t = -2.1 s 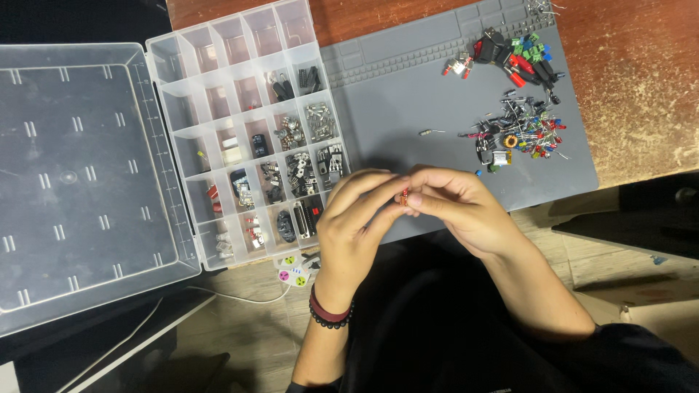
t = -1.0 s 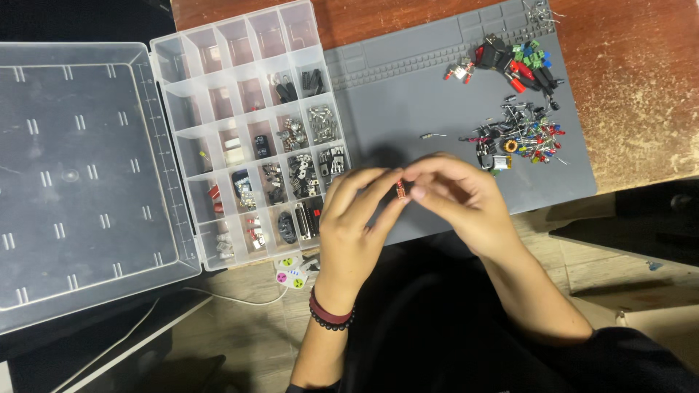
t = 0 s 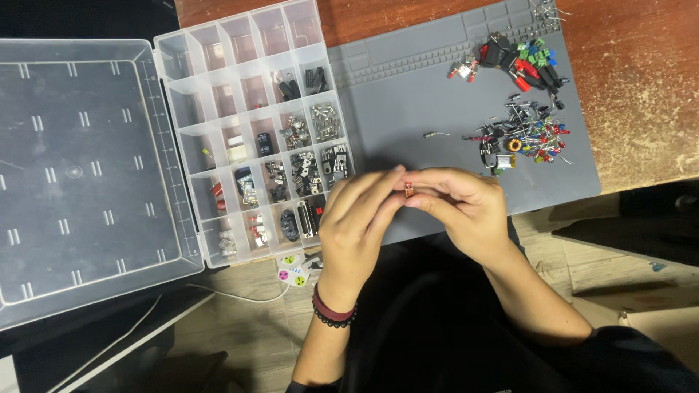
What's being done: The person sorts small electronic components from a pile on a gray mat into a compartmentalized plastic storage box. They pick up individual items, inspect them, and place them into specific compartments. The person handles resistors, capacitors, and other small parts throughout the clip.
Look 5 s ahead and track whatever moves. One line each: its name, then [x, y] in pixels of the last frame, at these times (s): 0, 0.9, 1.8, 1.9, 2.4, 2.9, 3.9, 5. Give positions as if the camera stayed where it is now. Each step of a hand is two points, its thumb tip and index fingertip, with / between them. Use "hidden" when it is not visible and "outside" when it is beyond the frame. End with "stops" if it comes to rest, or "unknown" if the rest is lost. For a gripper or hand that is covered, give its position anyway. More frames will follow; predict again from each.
left hand: [406, 192]/[401, 167] [401, 185]/[398, 170] [412, 188]/[407, 165] [410, 187]/[405, 165] [410, 195]/[408, 177] [410, 206]/[404, 186] [403, 188]/[414, 189] [405, 193]/[408, 180]
right hand: [408, 198]/[405, 175] [408, 185]/[408, 169] [417, 170]/[403, 178] [416, 171]/[406, 185] [402, 206]/[399, 176] [404, 210]/[395, 189] [394, 205]/[398, 186] [397, 193]/[408, 171]

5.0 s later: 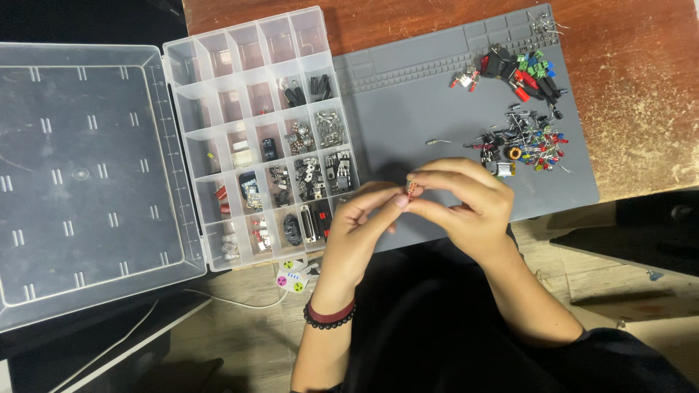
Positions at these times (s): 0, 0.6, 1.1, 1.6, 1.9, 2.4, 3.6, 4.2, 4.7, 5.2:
small red and silver switch: [412, 189] [398, 187] [408, 179] [410, 193] [415, 186] [405, 187] [411, 191] [409, 186] [395, 183] [399, 183]
left hand: [408, 199]/[411, 186] [399, 190]/[396, 179] [382, 186]/[392, 170] [393, 191]/[409, 180] [404, 193]/[407, 176] [413, 194]/[400, 181] [409, 198]/[414, 186] [404, 196]/[406, 180] [391, 189]/[390, 166] [398, 190]/[396, 169]
right hand: [400, 199]/[411, 177] [406, 190]/[403, 179] [407, 194]/[410, 161] [413, 198]/[420, 179] [412, 195]/[420, 173] [404, 189]/[407, 176] [408, 191]/[407, 175] [400, 193]/[405, 173] [402, 182]/[403, 178] [408, 179]/[408, 175]

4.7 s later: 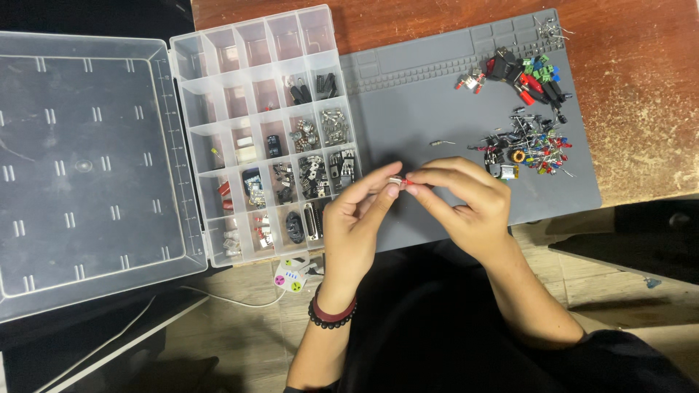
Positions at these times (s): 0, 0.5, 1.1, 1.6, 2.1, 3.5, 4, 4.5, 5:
small red and silver switch: [400, 182] [404, 182] [408, 188] [410, 188] [411, 187] [409, 185] [412, 189] [421, 199] [420, 199]
left hand: [396, 188]/[396, 165] [403, 189]/[402, 168] [414, 201]/[405, 184] [406, 194]/[403, 183] [406, 193]/[405, 181] [409, 191]/[408, 164] [418, 199]/[407, 167] [427, 210]/[418, 180] [424, 208]/[418, 182]
right hand: [407, 181]/[408, 177] [413, 179]/[414, 175] [418, 179]/[414, 173] [404, 196]/[411, 170] [408, 192]/[413, 169] [413, 177]/[399, 176] [420, 188]/[400, 185] [424, 198]/[405, 197] [424, 197]/[410, 203]

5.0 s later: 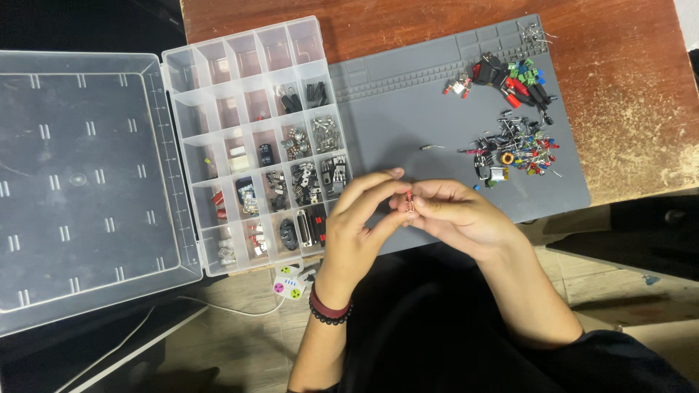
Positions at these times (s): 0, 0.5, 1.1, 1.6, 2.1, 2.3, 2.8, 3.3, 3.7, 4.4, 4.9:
small red and silver switch: [410, 203] [408, 203] [408, 205] [405, 206] [406, 205] [405, 205] [406, 203] [402, 195] [407, 188] [403, 195] [405, 194]
left hand: [413, 211]/[406, 186] [411, 207]/[408, 186] [412, 211]/[408, 190] [409, 213]/[406, 188] [410, 210]/[407, 189] [407, 209]/[407, 188] [408, 210]/[406, 187] [400, 202]/[405, 179] [394, 194]/[408, 177] [397, 196]/[400, 187] [401, 197]/[402, 186]
right hand: [414, 200]/[401, 207] [412, 200]/[395, 203] [411, 200]/[397, 205] [408, 201]/[394, 203] [408, 199]/[396, 206] [408, 200]/[396, 206] [409, 198]/[397, 205] [405, 193]/[385, 188] [413, 184]/[393, 182] [410, 196]/[428, 189] [409, 194]/[435, 190]

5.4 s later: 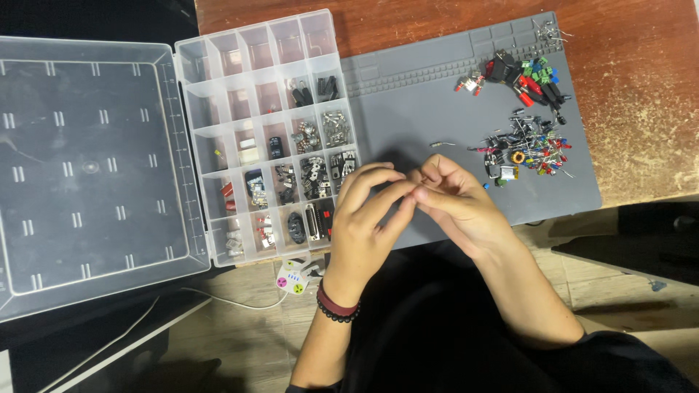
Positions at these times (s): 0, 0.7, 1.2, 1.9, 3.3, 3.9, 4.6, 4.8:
left hand: [415, 192]/[415, 184] [400, 187]/[401, 182] [404, 187]/[403, 176] [402, 185]/[406, 177] [394, 183]/[392, 166] [418, 192]/[405, 180] [406, 189]/[413, 176] [407, 188]/[413, 177]
right hand: [416, 189]/[434, 181] [408, 183]/[408, 172] [415, 183]/[411, 175] [410, 185]/[404, 179] [407, 197]/[412, 176] [408, 185]/[406, 170] [408, 188]/[412, 166] [407, 187]/[416, 169]

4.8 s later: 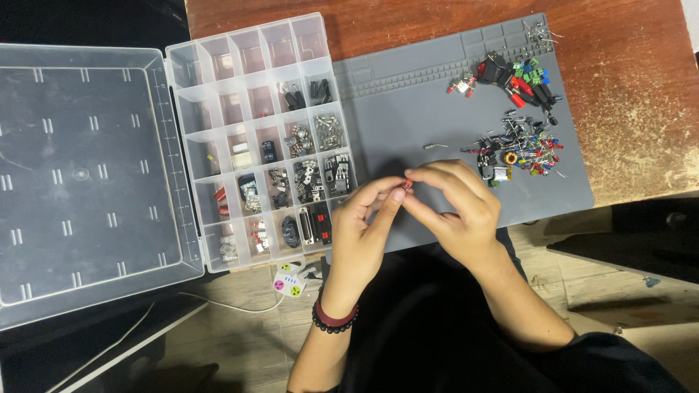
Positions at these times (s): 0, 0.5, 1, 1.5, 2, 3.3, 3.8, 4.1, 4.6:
small red and silver switch: [407, 184] [411, 187] [406, 188] [406, 189] [408, 189] [391, 193] [396, 199] [403, 198] hidden
left hand: [399, 192]/[405, 180] [417, 201]/[407, 181] [413, 198]/[406, 183] [412, 201]/[404, 184] [417, 205]/[405, 182] [392, 197]/[386, 182] [391, 195]/[393, 182] [390, 193]/[402, 184] [402, 215]/[397, 187]
right hand: [399, 190]/[408, 172] [411, 186]/[410, 172] [406, 189]/[406, 175] [405, 192]/[406, 179] [407, 191]/[410, 176] [393, 202]/[395, 187] [388, 201]/[397, 185] [392, 201]/[399, 185] [393, 194]/[399, 218]

